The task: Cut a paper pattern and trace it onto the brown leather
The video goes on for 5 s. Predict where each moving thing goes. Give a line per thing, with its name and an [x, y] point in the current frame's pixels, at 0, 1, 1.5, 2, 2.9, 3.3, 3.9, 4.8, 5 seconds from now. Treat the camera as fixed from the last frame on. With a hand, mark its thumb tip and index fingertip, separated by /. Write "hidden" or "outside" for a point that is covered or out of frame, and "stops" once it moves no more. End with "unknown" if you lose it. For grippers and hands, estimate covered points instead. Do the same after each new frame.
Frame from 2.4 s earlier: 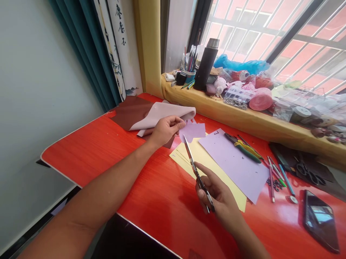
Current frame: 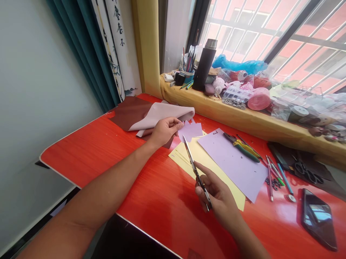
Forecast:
small purple paper pattern: [190, 130] [190, 130] [183, 117] [187, 121] [183, 123] [183, 126] [186, 129] stops
left hand: [186, 124]/[181, 127] [186, 123]/[181, 126] [177, 112]/[172, 118] [181, 116]/[176, 121] [178, 115]/[174, 120] [178, 116]/[174, 120] [184, 119]/[180, 123] stops
right hand: [195, 182]/[193, 163] [193, 185]/[191, 165] [194, 183]/[190, 167] [200, 180]/[195, 162] [190, 190]/[187, 167] [192, 190]/[188, 166] [193, 188]/[189, 166] stops

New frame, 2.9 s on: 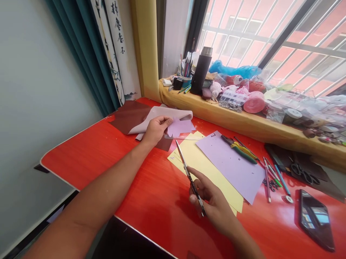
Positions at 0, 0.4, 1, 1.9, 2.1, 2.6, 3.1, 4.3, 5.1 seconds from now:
small purple paper pattern: [181, 127] [181, 129] [184, 132] stops
left hand: [176, 119]/[172, 123] [176, 119]/[173, 124] [182, 123]/[178, 127] stops

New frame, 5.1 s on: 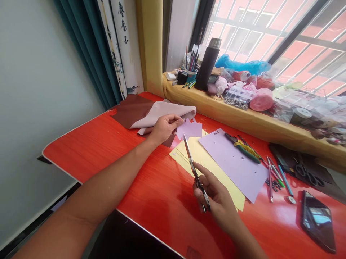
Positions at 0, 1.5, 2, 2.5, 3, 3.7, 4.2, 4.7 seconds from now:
small purple paper pattern: [189, 129] [189, 129] [189, 129] [189, 129] [189, 129] [189, 129] [182, 117] [204, 135]
silver scissors: [195, 171] [196, 171] [195, 171] [195, 171] [195, 172] [195, 171] [195, 169] [211, 168]
left hand: [187, 119]/[182, 124] [187, 119]/[182, 123] [187, 119]/[182, 124] [187, 120]/[182, 124] [187, 120]/[181, 125] [187, 120]/[181, 124] [177, 111]/[173, 116] [198, 129]/[192, 130]
right hand: [195, 184]/[192, 164] [195, 184]/[192, 164] [194, 183]/[192, 164] [194, 183]/[192, 164] [194, 184]/[191, 164] [193, 183]/[190, 165] [193, 183]/[189, 166] [206, 169]/[200, 166]

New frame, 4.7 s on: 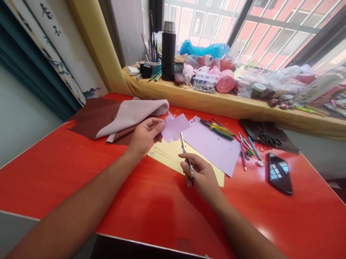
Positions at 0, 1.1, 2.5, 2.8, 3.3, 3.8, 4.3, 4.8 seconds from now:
small purple paper pattern: [175, 127] [186, 141] [188, 144] [188, 146] [187, 146] [185, 140] [182, 137] [188, 145]
silver scissors: [187, 158] [193, 163] [195, 163] [196, 163] [195, 164] [193, 161] [182, 170] [198, 159]
left hand: [166, 122]/[163, 125] [178, 136]/[174, 135] [182, 139]/[176, 140] [182, 141]/[177, 142] [184, 140]/[176, 141] [179, 136]/[173, 136] [176, 132]/[170, 133] [183, 140]/[176, 139]
right hand: [180, 160]/[177, 158] [187, 156]/[185, 155] [188, 156]/[187, 158] [188, 156]/[189, 161] [188, 157]/[188, 161] [186, 158]/[185, 161] [173, 170]/[174, 173] [191, 152]/[190, 158]

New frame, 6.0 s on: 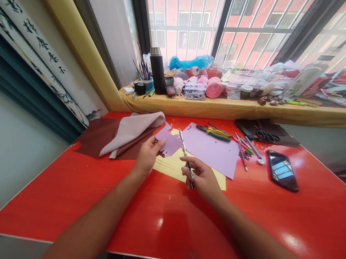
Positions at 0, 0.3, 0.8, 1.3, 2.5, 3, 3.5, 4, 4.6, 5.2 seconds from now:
small purple paper pattern: [169, 142] [166, 140] [166, 140] [165, 141] [181, 163] [177, 167] [169, 154] stops
silver scissors: [186, 158] [190, 156] [184, 157] [183, 157] [192, 161] [187, 167] [180, 162] [177, 164] [176, 166] [175, 167]
left hand: [167, 138]/[166, 140] [164, 137]/[162, 138] [163, 136]/[164, 137] [163, 137]/[163, 139] [180, 155]/[178, 148] [181, 157]/[178, 162] [170, 143]/[166, 151] [168, 143]/[164, 150] stops
right hand: [181, 166]/[179, 161] [185, 163]/[182, 157] [183, 170]/[180, 156] [182, 172]/[177, 158] [185, 161]/[187, 165] [180, 167]/[179, 168] [180, 171]/[176, 163] [179, 175]/[174, 166] [177, 178]/[172, 168] [176, 179]/[171, 170]

